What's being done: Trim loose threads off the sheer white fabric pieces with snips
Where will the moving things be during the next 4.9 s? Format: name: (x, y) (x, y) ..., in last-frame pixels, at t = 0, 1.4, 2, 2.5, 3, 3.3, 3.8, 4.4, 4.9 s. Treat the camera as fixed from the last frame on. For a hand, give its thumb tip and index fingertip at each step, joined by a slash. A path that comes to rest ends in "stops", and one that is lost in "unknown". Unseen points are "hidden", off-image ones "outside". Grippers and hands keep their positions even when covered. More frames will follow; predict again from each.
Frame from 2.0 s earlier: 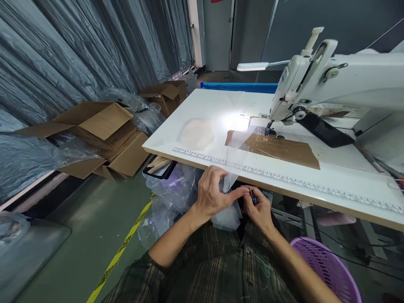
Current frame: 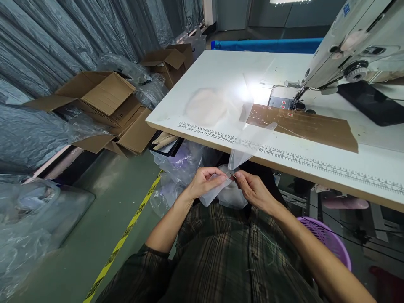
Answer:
blue-handled thread snips: (234, 176) (274, 198) (255, 207) (244, 187) (237, 182) (236, 183) (256, 187) (248, 213) (245, 181)
stack of sheer white fabric pieces: (224, 190) (228, 182) (234, 196) (231, 195) (228, 193) (227, 192) (231, 192) (230, 187) (232, 192)
chain of sheer white fabric pieces: (245, 145) (262, 167) (243, 153) (240, 148) (240, 148) (240, 148) (240, 148) (254, 131) (249, 137)
left hand: (228, 180)/(227, 182) (247, 197)/(244, 198) (243, 187)/(250, 176) (236, 188)/(235, 189) (233, 185)/(233, 186) (233, 186)/(231, 189) (234, 184)/(235, 174) (204, 161)/(240, 167) (241, 184)/(235, 182)
right hand: (235, 175)/(234, 187) (256, 193)/(252, 188) (242, 208)/(239, 211) (247, 187)/(244, 199) (236, 182)/(240, 194) (235, 183)/(240, 194) (241, 187)/(247, 180) (235, 216)/(235, 219) (248, 181)/(243, 190)

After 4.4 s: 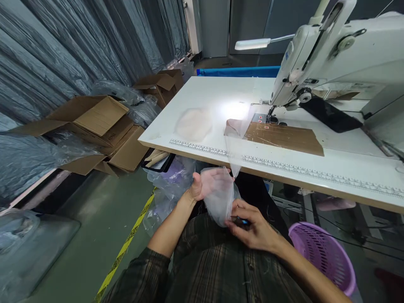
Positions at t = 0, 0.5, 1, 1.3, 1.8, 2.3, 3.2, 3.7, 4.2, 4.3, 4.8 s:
blue-handled thread snips: (240, 222) (235, 190) (229, 187) (228, 187) (240, 202) (240, 181) (249, 213) (265, 214) (250, 187) (259, 189) (252, 192)
stack of sheer white fabric pieces: (220, 197) (223, 202) (221, 202) (221, 202) (223, 205) stops
chain of sheer white fabric pieces: (235, 145) (233, 150) (233, 150) (233, 150) (233, 150) (232, 154) (226, 154) (223, 153) (229, 159) (227, 158) (231, 181)
left hand: (194, 175)/(229, 178) (231, 194)/(227, 193) (228, 191)/(226, 194) (227, 191)/(224, 195) (227, 196)/(228, 192) (224, 176)/(229, 175) (228, 173)/(230, 178) (225, 172)/(228, 176) (233, 180)/(236, 182) (230, 177)/(234, 180) (240, 216)/(244, 223)
right hand: (228, 227)/(228, 230) (238, 190)/(234, 200) (229, 188)/(235, 199) (229, 190)/(234, 201) (230, 208)/(237, 209) (229, 181)/(228, 175) (236, 207)/(229, 209) (250, 209)/(249, 217) (235, 187)/(234, 190) (243, 189)/(241, 192) (241, 190)/(235, 195)

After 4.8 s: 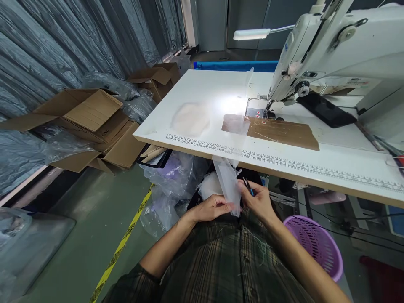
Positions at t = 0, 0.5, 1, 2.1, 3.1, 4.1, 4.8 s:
blue-handled thread snips: (249, 187) (242, 211) (231, 182) (237, 192) (242, 184) (233, 181) (229, 183)
stack of sheer white fabric pieces: (213, 189) (220, 197) stops
chain of sheer white fabric pieces: (228, 175) (228, 151) (227, 145) (227, 145) (229, 152) (226, 143) (226, 143)
left hand: (236, 210)/(240, 217) (224, 183)/(239, 178) (227, 184)/(226, 186) (227, 185)/(227, 187) (227, 195)/(223, 203) (229, 187)/(231, 187) (228, 187)/(226, 190)
right hand: (237, 184)/(232, 189) (232, 213)/(228, 212) (234, 179)/(230, 192) (224, 198)/(234, 200) (227, 185)/(229, 187) (233, 180)/(238, 195) (230, 182)/(237, 195)

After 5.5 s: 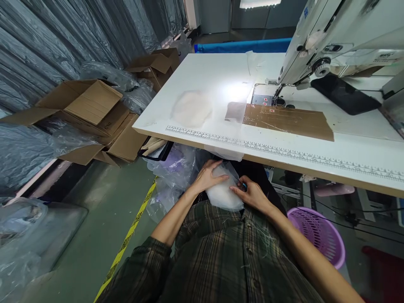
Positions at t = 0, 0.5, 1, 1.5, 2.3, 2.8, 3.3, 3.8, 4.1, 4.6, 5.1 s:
blue-handled thread snips: (243, 185) (243, 185) (247, 168) (239, 177) hidden hidden hidden (248, 179) (245, 172) (245, 195) (234, 176)
stack of sheer white fabric pieces: (224, 189) (224, 186) (224, 185) (224, 189) (199, 178) (188, 110) (190, 105) (188, 101) stops
chain of sheer white fabric pieces: (229, 135) (229, 135) (229, 135) (229, 135) (229, 135) (229, 135) (229, 135) (213, 125) (218, 139) (231, 142) (229, 133)
small bunch of sheer white fabric pieces: hidden hidden hidden hidden hidden hidden hidden hidden hidden (228, 199) (216, 181)
left hand: (227, 178)/(223, 164) (223, 183)/(219, 168) (220, 178)/(214, 174) (220, 175)/(218, 176) (199, 173)/(194, 171) (200, 91)/(197, 92) (210, 115)/(210, 105) (213, 124)/(214, 118) (224, 165)/(224, 167) (236, 186)/(239, 171) (227, 178)/(228, 178)
right hand: (230, 189)/(239, 190) (229, 190)/(238, 186) (237, 164)/(239, 169) (227, 183)/(228, 187) (248, 170)/(247, 170) (246, 170)/(245, 169) (243, 167)/(241, 167) (240, 175)/(235, 171) (234, 172)/(228, 164) (231, 195)/(225, 194) (237, 174)/(232, 185)

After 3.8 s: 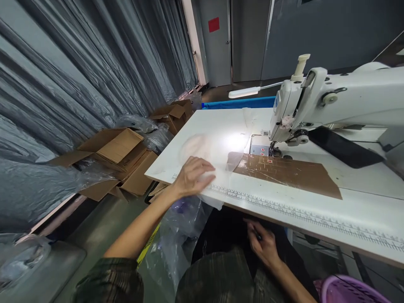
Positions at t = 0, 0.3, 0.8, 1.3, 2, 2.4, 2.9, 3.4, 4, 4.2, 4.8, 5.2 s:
blue-handled thread snips: (258, 235) (250, 230) (252, 263) (239, 234) (233, 232) (232, 228) (243, 243) (250, 224) (247, 271) (237, 232) (231, 231) (243, 239)
chain of sheer white fabric pieces: (215, 178) (221, 191) (232, 198) (230, 188) (230, 188) (230, 188) (230, 188) (228, 195) (234, 195) stops
small bunch of sheer white fabric pieces: hidden hidden (231, 273) (218, 245) (214, 242) (215, 242) (223, 251) (225, 245) (224, 258) (222, 252) (218, 248) (218, 246)
left hand: (214, 178)/(215, 172) (227, 222)/(227, 223) (240, 252)/(245, 229) (231, 238)/(233, 236) (227, 233)/(228, 233) (228, 233)/(229, 235) (230, 231)/(232, 233) (227, 224)/(232, 214) (233, 239)/(233, 229) (231, 235)/(231, 235) (228, 234)/(227, 236) (232, 229)/(233, 231)
right hand: (248, 229)/(242, 223) (238, 230)/(233, 218) (237, 262)/(230, 259) (242, 233)/(239, 246) (232, 230)/(241, 247) (232, 227)/(237, 242) (231, 248)/(240, 252) (233, 223)/(235, 230) (233, 279)/(233, 278) (241, 232)/(238, 244) (233, 231)/(235, 243) (228, 244)/(240, 247)

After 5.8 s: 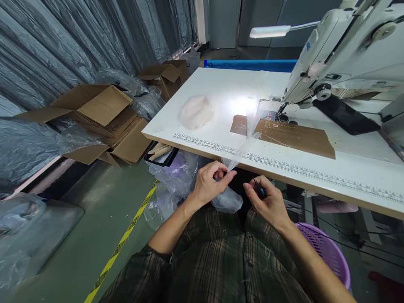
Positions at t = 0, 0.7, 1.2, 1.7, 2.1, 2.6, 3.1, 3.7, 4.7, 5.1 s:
blue-handled thread snips: (259, 189) (250, 219) (237, 192) (233, 186) (234, 189) (250, 194) (241, 227) (237, 189) (239, 199) (249, 181)
chain of sheer white fabric pieces: (242, 145) (248, 157) (244, 155) (244, 155) (244, 155) (244, 155) (236, 175) (229, 155) stops
small bunch of sheer white fabric pieces: (227, 200) (231, 215) (226, 211) (223, 201) (224, 201) (226, 199) (228, 198) (227, 200) (222, 202) (228, 198)
left hand: (234, 175)/(226, 176) (238, 193)/(247, 187) (235, 194)/(232, 195) (232, 190)/(230, 193) (233, 192)/(229, 197) (228, 190)/(229, 183) (216, 173)/(241, 177) (234, 194)/(232, 194) (233, 190)/(232, 192) (230, 194)/(228, 179)
right hand: (245, 187)/(251, 194) (234, 218)/(232, 222) (240, 191)/(243, 207) (234, 187)/(236, 199) (236, 190)/(237, 201) (234, 194)/(241, 190) (224, 233)/(231, 237) (242, 187)/(236, 197) (227, 203)/(233, 202) (235, 180)/(236, 174)

